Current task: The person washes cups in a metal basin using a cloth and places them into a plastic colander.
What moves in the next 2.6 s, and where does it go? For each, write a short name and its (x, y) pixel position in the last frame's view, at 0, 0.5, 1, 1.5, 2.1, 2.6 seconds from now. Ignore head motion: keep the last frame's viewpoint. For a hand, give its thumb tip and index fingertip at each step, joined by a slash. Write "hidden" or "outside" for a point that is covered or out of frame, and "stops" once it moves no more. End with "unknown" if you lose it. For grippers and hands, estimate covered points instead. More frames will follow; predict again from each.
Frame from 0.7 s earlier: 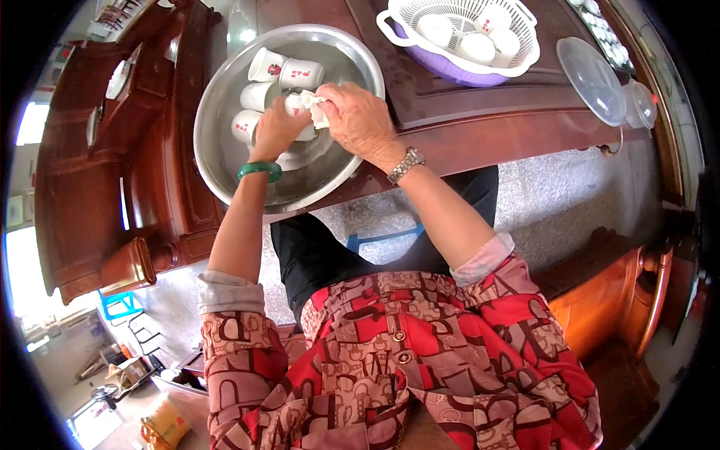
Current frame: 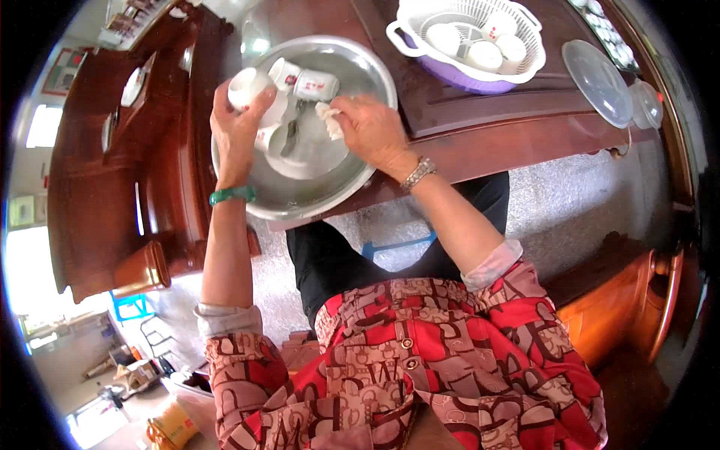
white ceramic cup with red print: (252, 90) outside (476, 22) (474, 31) stops
small white washcloth: (330, 118) (329, 113) (334, 108) (340, 103) (331, 119) (330, 121)
left hand: (272, 91)/(247, 81) outside (485, 34)/(466, 13) outside (278, 141)/(259, 120) (272, 137)/(278, 123)
right hand: (340, 117)/(337, 111) (335, 119)/(333, 109) (349, 134)/(358, 130) (342, 117)/(338, 106) (339, 117)/(336, 110) (337, 118)/(336, 113)

